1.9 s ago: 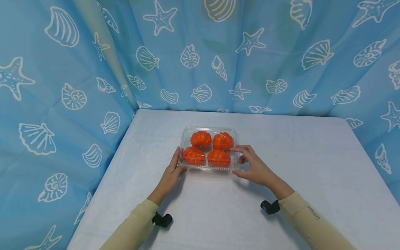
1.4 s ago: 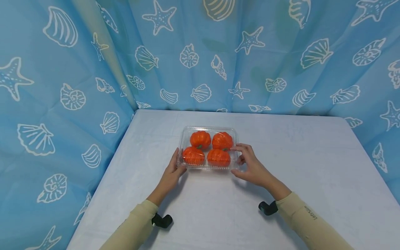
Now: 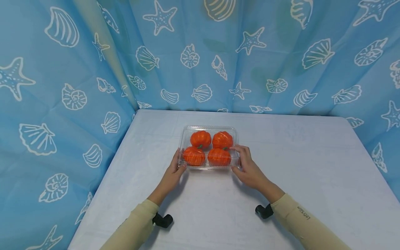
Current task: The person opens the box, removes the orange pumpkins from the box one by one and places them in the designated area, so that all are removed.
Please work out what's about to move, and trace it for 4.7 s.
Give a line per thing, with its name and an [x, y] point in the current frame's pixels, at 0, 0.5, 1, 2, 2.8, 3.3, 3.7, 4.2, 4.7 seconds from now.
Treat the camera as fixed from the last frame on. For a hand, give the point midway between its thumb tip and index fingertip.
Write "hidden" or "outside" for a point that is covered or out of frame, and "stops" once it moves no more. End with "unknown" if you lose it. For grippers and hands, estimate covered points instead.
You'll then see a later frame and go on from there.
right hand: [233, 156] [234, 155] [234, 155] [234, 157] [234, 159] [235, 156] [237, 152] [238, 143] [239, 137]

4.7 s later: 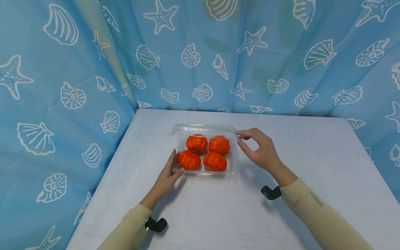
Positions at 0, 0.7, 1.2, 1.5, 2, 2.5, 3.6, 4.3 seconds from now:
clear plastic clamshell box: [204, 149] [205, 147] [205, 144] [205, 143] [204, 140] [205, 139] [206, 142] [206, 145]
right hand: [239, 138] [239, 128] [240, 116] [239, 112] [238, 106] [237, 106] [236, 120] [233, 126]

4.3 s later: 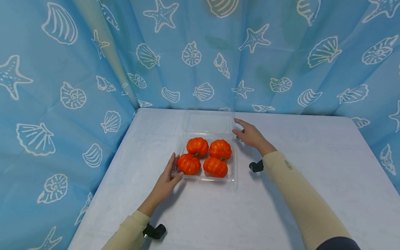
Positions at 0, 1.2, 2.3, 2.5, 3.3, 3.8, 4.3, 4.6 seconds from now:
right hand: [235, 125] [237, 128] [225, 141] [224, 141] [221, 147] stops

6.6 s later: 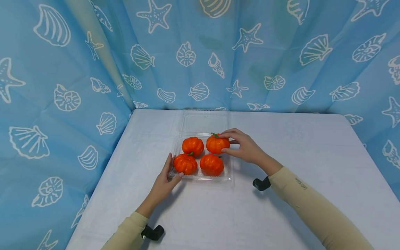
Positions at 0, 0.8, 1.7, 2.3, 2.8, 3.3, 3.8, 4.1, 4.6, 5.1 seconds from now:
small orange pumpkin: [218, 144] [226, 140] [245, 136] [247, 140] stops
right hand: [222, 143] [231, 141] [249, 138] [251, 143] [252, 144] [252, 144] [253, 144] [253, 143] [251, 141] [239, 144]

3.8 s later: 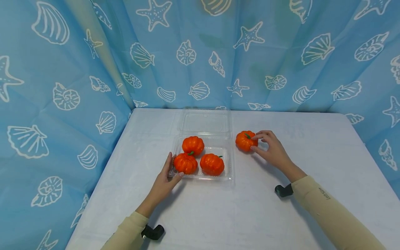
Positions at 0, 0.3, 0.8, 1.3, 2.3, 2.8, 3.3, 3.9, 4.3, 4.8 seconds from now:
small orange pumpkin: [212, 165] [212, 165] [212, 165] [212, 165] [212, 165] [211, 159] stops
right hand: [253, 143] [254, 143] [251, 141] [239, 144] [216, 156] [214, 157] stops

